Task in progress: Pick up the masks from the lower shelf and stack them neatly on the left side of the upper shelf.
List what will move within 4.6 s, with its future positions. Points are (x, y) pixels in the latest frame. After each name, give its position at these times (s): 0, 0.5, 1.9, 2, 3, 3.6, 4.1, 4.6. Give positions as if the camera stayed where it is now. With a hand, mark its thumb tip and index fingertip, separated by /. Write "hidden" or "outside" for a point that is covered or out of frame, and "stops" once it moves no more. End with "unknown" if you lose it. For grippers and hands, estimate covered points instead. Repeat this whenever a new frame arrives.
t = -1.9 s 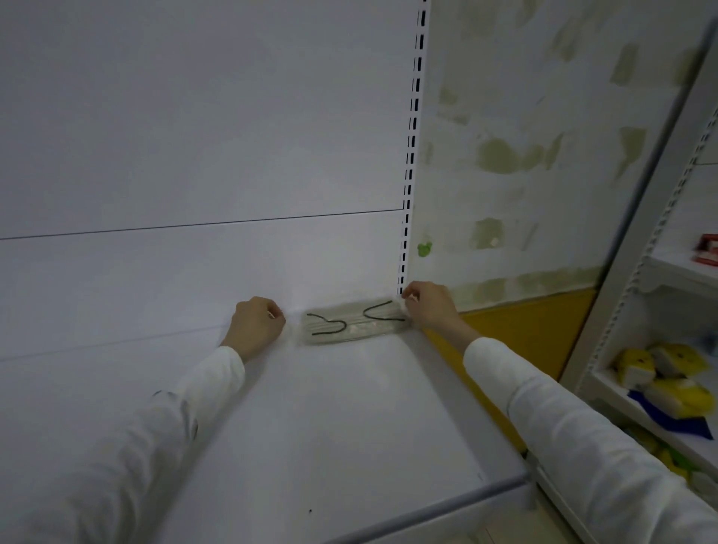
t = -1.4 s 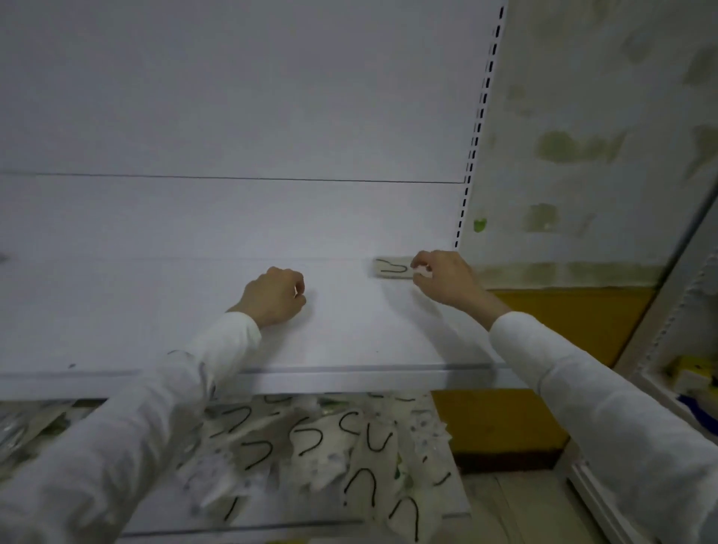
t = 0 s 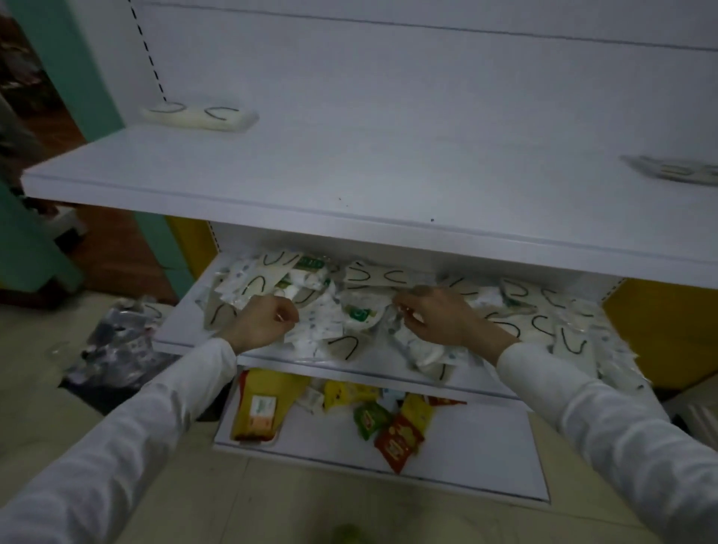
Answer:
cream masks with black loops: hidden hidden (288, 308) (298, 309) (307, 314) (308, 321) (328, 329) (303, 310)
left hand: (292, 318)/(297, 318) (314, 321)/(316, 326) (286, 303)/(287, 301) (294, 309)/(292, 304) (305, 314)/(301, 308) (304, 319)/(303, 313) (319, 307)/(324, 310) (303, 310)/(334, 284)
right hand: (406, 312)/(396, 304) (391, 304)/(386, 304) (300, 308)/(298, 313) (329, 302)/(326, 306) unknown

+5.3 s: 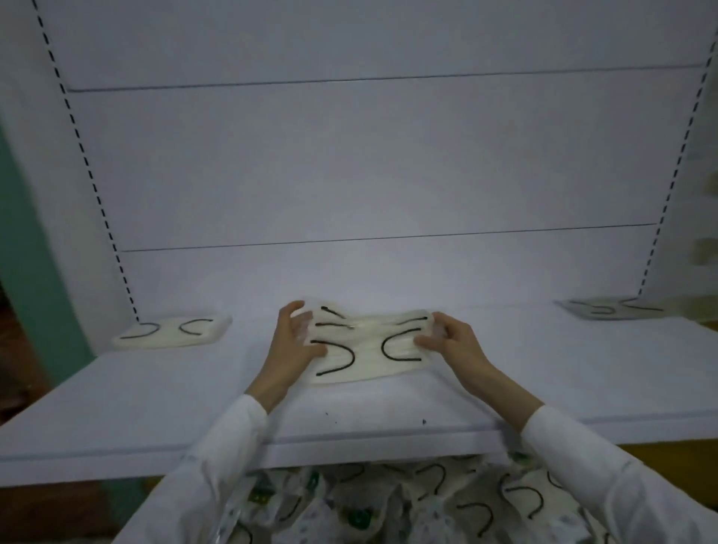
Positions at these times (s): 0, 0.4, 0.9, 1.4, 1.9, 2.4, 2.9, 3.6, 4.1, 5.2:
cream masks with black loops: (368, 348) (368, 352) (368, 351) (297, 350) (165, 364) (144, 313) (172, 321) stops
left hand: (327, 353)/(309, 306) (313, 352)/(309, 335) (309, 353)/(314, 356) (227, 358)/(226, 352) (71, 381)/(68, 373) (70, 310)/(57, 300) (115, 316)/(120, 314) (119, 320)/(125, 319) (130, 317)/(125, 303) (119, 318)/(126, 303)
right hand: (413, 342)/(418, 333) (413, 345)/(420, 322) (428, 347)/(424, 344) (362, 340)/(359, 335) (235, 351)/(233, 345) (195, 304)/(205, 292) (219, 308)/(215, 305) (218, 318)/(219, 317) (197, 314)/(225, 303) (183, 315)/(203, 290)

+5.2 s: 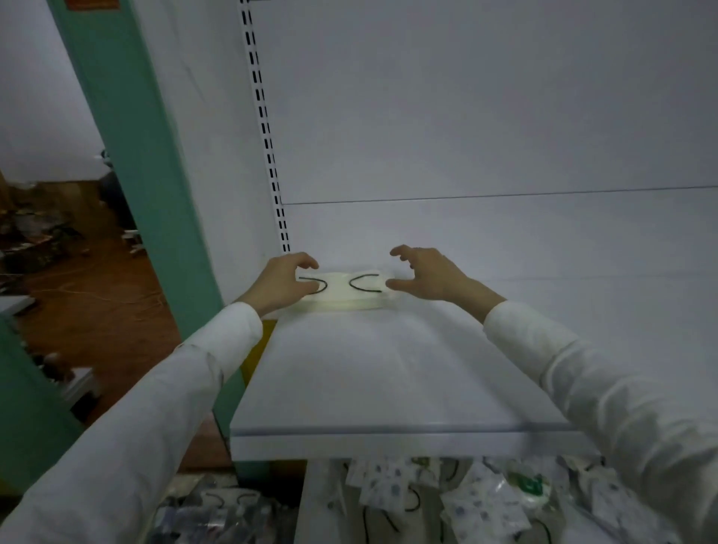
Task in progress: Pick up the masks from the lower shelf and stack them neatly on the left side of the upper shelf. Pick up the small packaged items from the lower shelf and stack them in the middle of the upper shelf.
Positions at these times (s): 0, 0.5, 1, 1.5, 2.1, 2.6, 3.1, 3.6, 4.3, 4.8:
blue-patterned white mask packets: (482, 507) (482, 507) (482, 507) (482, 507) (474, 516) (483, 526) (364, 542) outside outside (406, 509)
blue-patterned white mask packet: (383, 480) (383, 480) (383, 480) (383, 480) (383, 480) (383, 480) (386, 465) (378, 466) (376, 469) hidden
left hand: (319, 283)/(318, 266) (425, 317)/(431, 313) (641, 533)/(645, 490) outside outside (470, 518)/(440, 491) (351, 533)/(348, 520) outside/(317, 538) outside/(309, 532) (405, 499)/(390, 487)
right hand: (386, 281)/(392, 252) (482, 322)/(475, 292) outside/(671, 520) outside (498, 506)/(501, 476) (494, 498)/(487, 475) (400, 469)/(410, 470) (390, 464)/(390, 466) (389, 455)/(392, 452) (422, 498)/(420, 494)

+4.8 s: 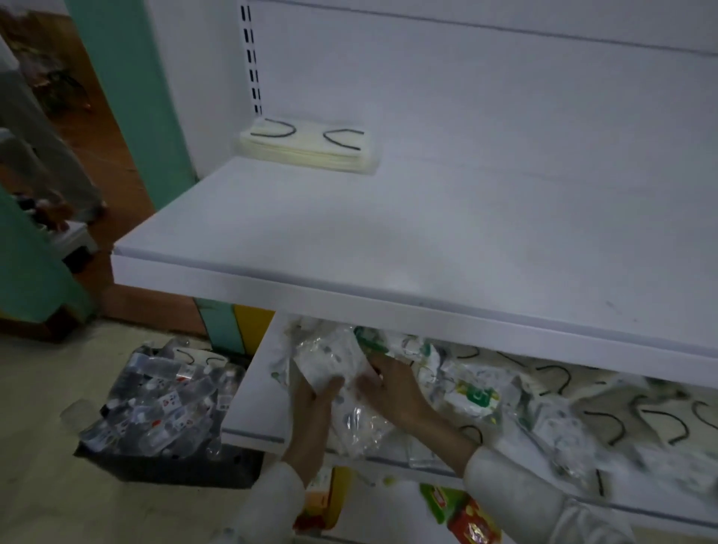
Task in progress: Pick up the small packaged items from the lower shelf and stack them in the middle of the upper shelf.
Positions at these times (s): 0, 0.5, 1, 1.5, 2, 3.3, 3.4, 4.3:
blue-patterned white mask packets: (340, 381) (464, 431) (544, 207) (527, 220) (539, 191) (498, 174) (503, 172) (499, 179)
left hand: (340, 372)/(329, 360) (406, 435)/(370, 360) (495, 192)/(498, 157) (459, 206)/(475, 216) (480, 175)/(459, 158) (466, 177)/(452, 159) (470, 174)/(456, 146) (703, 296)/outside
right hand: (359, 375)/(357, 371) (507, 426)/(496, 417) (605, 220)/(623, 185) (609, 244)/(591, 231) (615, 211)/(616, 197) (554, 179)/(549, 179) (560, 175)/(558, 171) (713, 292)/(687, 263)

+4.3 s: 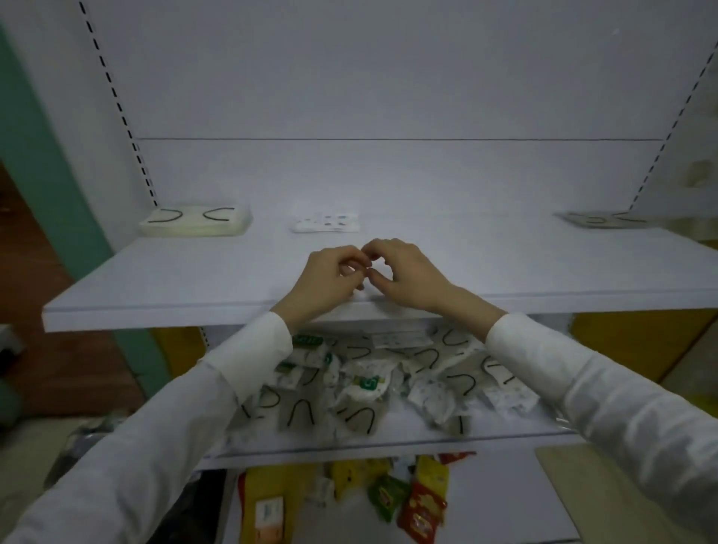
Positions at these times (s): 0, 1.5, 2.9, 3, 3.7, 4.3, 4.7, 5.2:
N95 mask packs: (307, 347) (307, 347) (314, 401) (315, 400) (243, 411) (215, 420) (257, 411) (313, 406)
N95 mask pack: (281, 367) (281, 367) (281, 367) (281, 367) (281, 367) (289, 363) (321, 365) (326, 394)
left hand: (357, 272)/(371, 265) (338, 408)/(342, 405) (305, 397)/(303, 389) (305, 396)/(303, 388) (228, 411)/(231, 405) (200, 421)/(200, 414) (244, 409)/(245, 405) (280, 404)/(296, 400)
right hand: (367, 269)/(363, 258) (371, 362)/(376, 355) (328, 439)/(328, 385) (318, 419)/(337, 372) (306, 367)/(306, 375) (297, 366)/(307, 361) (336, 376)/(345, 366) (345, 398)/(350, 392)

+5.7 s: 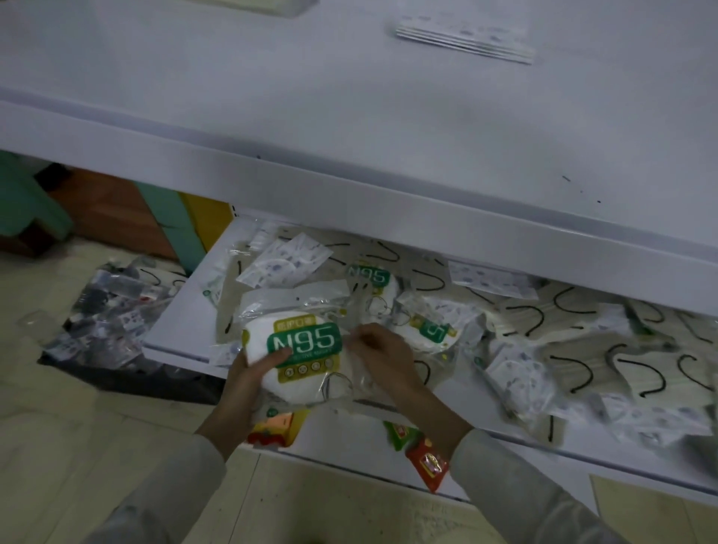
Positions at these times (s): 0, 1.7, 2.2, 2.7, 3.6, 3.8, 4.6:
N95 mask packs: (301, 353) (393, 331) (428, 358) (558, 422) outside outside outside
left hand: (296, 352)/(288, 335) (349, 319)/(350, 307) unknown
right hand: (348, 336)/(353, 343) (459, 324)/(456, 310) (488, 369)/(480, 345) (632, 436)/(623, 356) unknown

